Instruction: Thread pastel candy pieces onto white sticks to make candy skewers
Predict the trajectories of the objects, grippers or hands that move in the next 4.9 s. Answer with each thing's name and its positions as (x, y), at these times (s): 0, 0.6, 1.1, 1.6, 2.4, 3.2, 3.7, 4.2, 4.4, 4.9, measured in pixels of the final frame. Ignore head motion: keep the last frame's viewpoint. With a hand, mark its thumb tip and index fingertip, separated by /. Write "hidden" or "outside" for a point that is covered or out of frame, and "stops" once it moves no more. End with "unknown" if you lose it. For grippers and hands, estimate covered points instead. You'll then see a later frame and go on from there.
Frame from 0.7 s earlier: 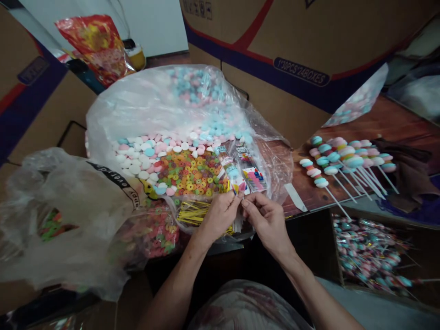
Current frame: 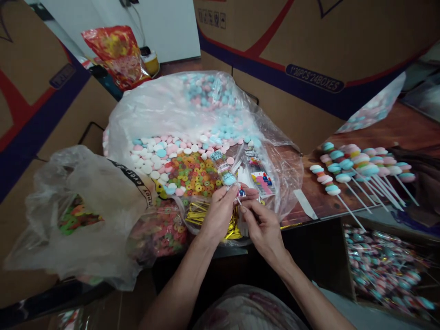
wrapped pastel candy skewer: (228, 176) (201, 180) (198, 181) (200, 174) (223, 169) (233, 172) (250, 178) (243, 172) (247, 169) (253, 164)
gold twist tie: hidden hidden hidden (230, 187) (221, 184) (224, 188) (241, 194) (244, 191) (242, 186) (252, 184)
left hand: (243, 183)/(248, 188) (216, 199)/(222, 198) (206, 195)/(202, 201) (205, 189)/(202, 194) unknown
right hand: (242, 208)/(239, 216) (219, 204)/(221, 220) (238, 205)/(229, 205) (236, 194)/(232, 199) (229, 188)/(226, 192) (227, 192)/(232, 194) (247, 191)/(251, 195) (252, 189)/(250, 194) (258, 196)/(246, 190) (261, 189)/(253, 189)

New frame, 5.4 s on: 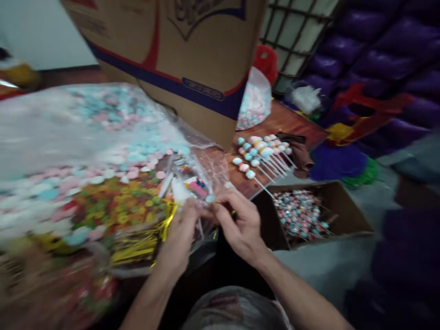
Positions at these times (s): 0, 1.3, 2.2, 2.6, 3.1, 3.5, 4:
clear printed candy wrapper: hidden (178, 187) (178, 188) (177, 190) (184, 191) (193, 193) (199, 191)
right hand: (216, 205)/(212, 213) (195, 195)/(194, 193) (191, 187)/(191, 184) (192, 189)/(200, 203) (200, 190)/(214, 205) (210, 189)/(221, 205) (217, 185)/(226, 202)

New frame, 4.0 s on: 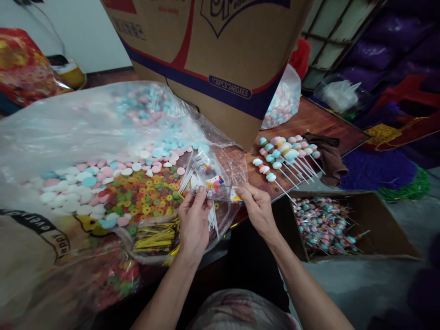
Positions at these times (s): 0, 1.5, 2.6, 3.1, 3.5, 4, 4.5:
clear printed candy wrapper: (220, 191) (198, 193) (189, 188) (187, 190) (195, 189) (201, 189) (201, 184)
pastel candy skewer: (265, 171) (228, 202) (217, 199) (213, 203) (209, 198) (206, 193) (202, 185)
left hand: (205, 186)/(202, 187) (184, 183)/(187, 186) (190, 183)/(200, 184) (189, 184)/(200, 188) (202, 187)/(208, 190) (207, 188)/(213, 189) (217, 193)/(218, 196)
right hand: (239, 186)/(247, 204) (255, 211)/(251, 211) (241, 208)/(234, 211) (233, 212)/(229, 220) (229, 209)/(221, 214) (218, 204)/(221, 216) (216, 209)/(220, 225)

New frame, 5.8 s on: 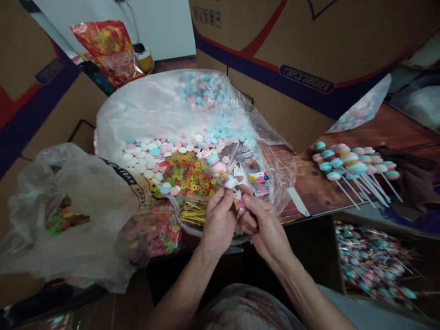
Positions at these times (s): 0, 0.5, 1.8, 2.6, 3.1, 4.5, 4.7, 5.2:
clear printed candy wrapper: (221, 172) (203, 171) (244, 166) (254, 170) (245, 168) (282, 180) (306, 187) hidden
pastel candy skewer: (221, 172) (203, 172) (244, 167) (253, 172) (245, 170) (282, 182) (306, 188) hidden
gold twist tie: hidden hidden (239, 186) (242, 189) (247, 191) (285, 207) (303, 212) hidden
left hand: (236, 188)/(241, 187) (207, 184)/(205, 191) (243, 189)/(238, 191) (247, 186)/(246, 190) (248, 188)/(241, 189) (293, 199)/(293, 202) (309, 208)/(304, 210) (250, 167)/(251, 166)
right hand: (244, 195)/(244, 213) (225, 181)/(224, 181) (243, 187)/(246, 195) (251, 192)/(254, 197) (254, 191)/(249, 194) (292, 204)/(284, 209) (306, 220)/(296, 224) (345, 213)/(338, 208)

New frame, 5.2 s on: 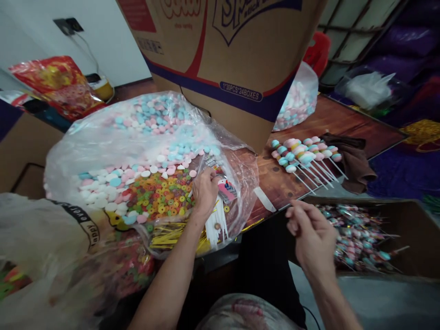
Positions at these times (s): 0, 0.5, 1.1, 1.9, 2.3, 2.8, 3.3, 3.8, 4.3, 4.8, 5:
clear printed candy wrapper: (221, 183) (215, 190) (290, 173) (391, 110) (416, 164) (340, 177) (286, 187) (262, 190) (256, 189) (248, 188) (251, 186)
brown cloth: (354, 159) (354, 159) (354, 159) (362, 152) (384, 202) (322, 206) (274, 194) stops
left hand: (217, 177)/(217, 177) (212, 188)/(206, 185) (262, 168)/(265, 170) (335, 160)/(328, 161) (398, 172)/(388, 187) (320, 172)/(321, 182) (285, 195)/(279, 191) (260, 189)/(255, 194) (253, 185)/(245, 188) (240, 177)/(239, 183) (241, 175)/(238, 180)
right hand: (296, 206)/(293, 202) (221, 189)/(227, 192) (304, 181)/(298, 190) (395, 127)/(387, 136) (416, 178)/(399, 182) (348, 188)/(337, 187) (293, 183)/(291, 197) (281, 194)/(280, 201) (280, 186)/(282, 205) (279, 182)/(282, 204) (280, 177)/(282, 197)

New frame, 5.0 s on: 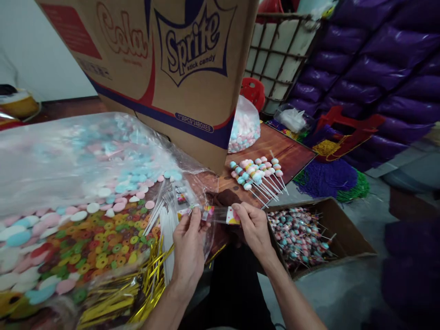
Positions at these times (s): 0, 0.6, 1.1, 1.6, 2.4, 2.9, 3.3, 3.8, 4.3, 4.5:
clear printed candy wrapper: (212, 214) (185, 207) (187, 206) (188, 211) (188, 219) (175, 216) (94, 224) (136, 214) (165, 209) (172, 206)
pastel candy skewer: hidden (247, 166) (223, 212) (205, 217) (184, 215) (176, 215) (96, 227) (137, 216) (165, 211) (172, 208)
gold twist tie: hidden hidden hidden hidden hidden hidden (171, 254) (176, 221) (156, 232) (161, 227)
left hand: (200, 206)/(200, 210) (173, 200)/(181, 206) (168, 199)/(175, 202) (172, 203)/(180, 205) (195, 215)/(197, 216) (190, 233)/(202, 223) (119, 238)/(118, 245) (141, 234)/(145, 237) (162, 233)/(157, 236) (169, 231)/(167, 234)
right hand: (236, 201)/(242, 220) (265, 188)/(262, 190) (257, 225)/(253, 226) (236, 229)/(233, 233) (215, 240)/(212, 247) (193, 237)/(196, 245) (180, 239)/(174, 244) (185, 224)/(182, 229) (167, 234)/(169, 241) (172, 230)/(175, 238)

